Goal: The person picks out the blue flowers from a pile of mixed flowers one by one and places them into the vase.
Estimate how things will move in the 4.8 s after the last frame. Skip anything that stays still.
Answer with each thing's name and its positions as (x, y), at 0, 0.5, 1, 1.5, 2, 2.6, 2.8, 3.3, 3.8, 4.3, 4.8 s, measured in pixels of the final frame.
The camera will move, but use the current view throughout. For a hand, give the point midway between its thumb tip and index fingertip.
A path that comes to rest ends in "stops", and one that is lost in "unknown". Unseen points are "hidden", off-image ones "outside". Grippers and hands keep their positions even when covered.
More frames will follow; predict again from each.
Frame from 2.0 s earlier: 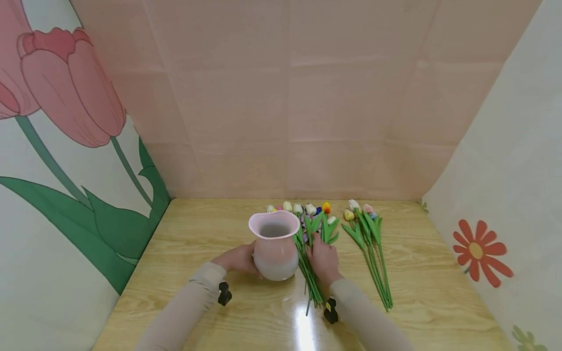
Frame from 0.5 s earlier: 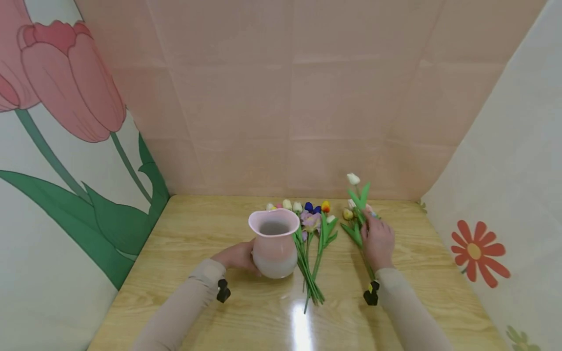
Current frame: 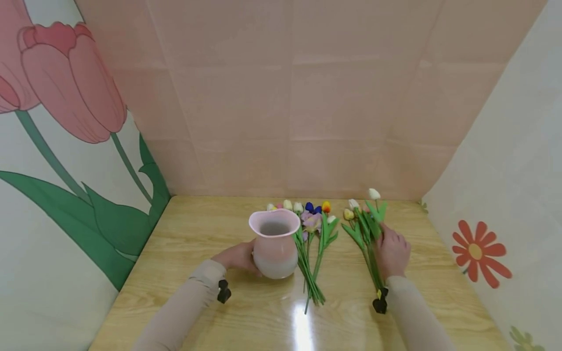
white tulip: (379, 221) (382, 231) stops
white tulip: (299, 220) (299, 220) (299, 220) (299, 220) (299, 220) (299, 220) (299, 220) (301, 230) (305, 227) (311, 217) (332, 210)
right hand: (396, 229) (399, 239) (402, 244) (390, 228) (358, 226) (320, 239) (318, 244) (320, 243) (324, 236) (331, 227) (350, 222)

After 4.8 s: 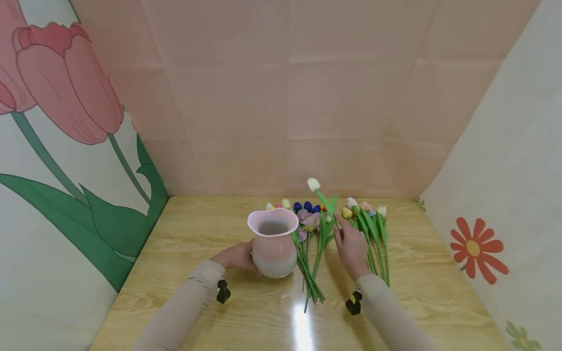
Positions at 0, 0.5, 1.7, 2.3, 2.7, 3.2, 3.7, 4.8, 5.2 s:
white tulip: (330, 209) (354, 209) (381, 224) (383, 229) stops
orange-red tulip: (323, 230) (323, 230) (323, 230) (323, 230) (323, 230) (323, 230) (323, 230) (324, 231) (334, 220)
right hand: (348, 221) (370, 220) (394, 234) (393, 241) (390, 236) (361, 227) (340, 246) (339, 250) (345, 237)

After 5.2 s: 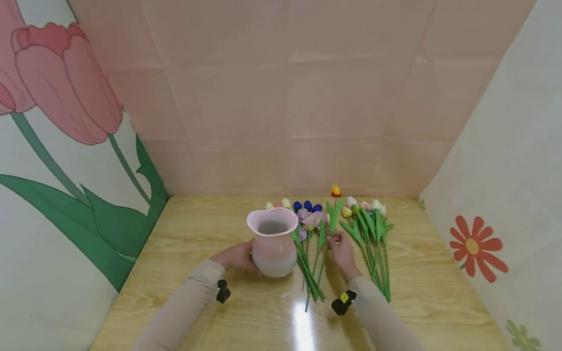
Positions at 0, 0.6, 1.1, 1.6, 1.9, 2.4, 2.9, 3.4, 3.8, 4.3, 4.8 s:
orange-red tulip: (334, 218) (350, 196) (386, 206) (395, 224) (390, 228) stops
right hand: (345, 236) (372, 214) (407, 219) (416, 236) (412, 241) (407, 245) (402, 238) (377, 222) (341, 231) (314, 249) (312, 251)

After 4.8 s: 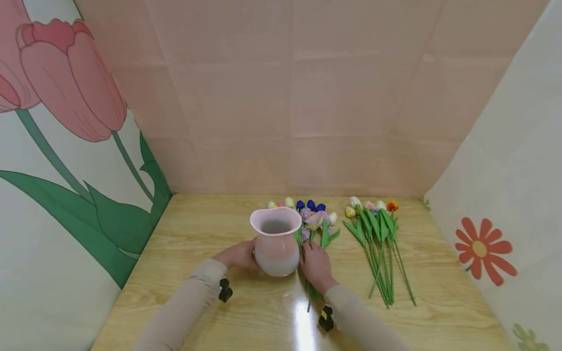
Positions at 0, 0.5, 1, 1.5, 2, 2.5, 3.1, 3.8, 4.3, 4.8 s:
pale yellow tulip: (290, 204) (301, 226) (300, 222) (304, 216) (334, 209) (359, 208) (374, 217) (382, 224) stops
right hand: (316, 251) (321, 244) (324, 242) (335, 239) (358, 231) (378, 230) (393, 235) (398, 244) (397, 245) (382, 229)

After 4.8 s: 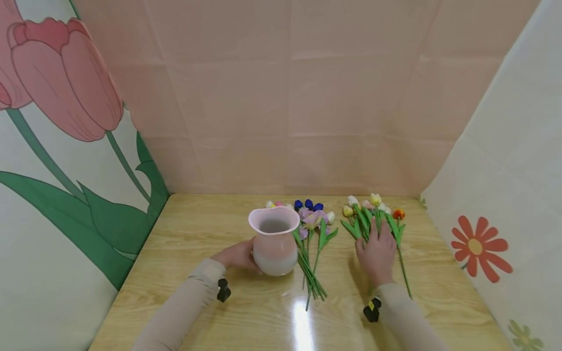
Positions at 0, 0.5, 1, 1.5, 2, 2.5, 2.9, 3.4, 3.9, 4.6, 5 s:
white tulip: hidden hidden hidden hidden (296, 231) (299, 229) (301, 217) (329, 205) (372, 205) (397, 227) (394, 232)
right hand: (381, 228) (338, 239) (317, 247) (315, 246) (315, 245) (316, 239) (320, 226) (348, 216) (391, 217) (416, 237) (410, 245)

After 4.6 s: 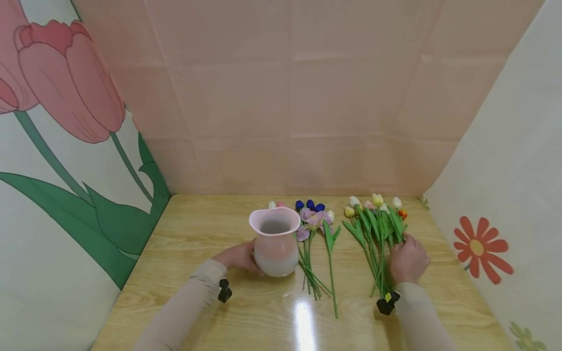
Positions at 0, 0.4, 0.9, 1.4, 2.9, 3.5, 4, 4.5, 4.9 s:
bright yellow tulip: hidden hidden hidden hidden hidden (300, 239) (314, 213) (356, 206) (377, 207)
right hand: (418, 238) (412, 246) (410, 245) (380, 225) (308, 253) (314, 240) (338, 228) (375, 219) (396, 219)

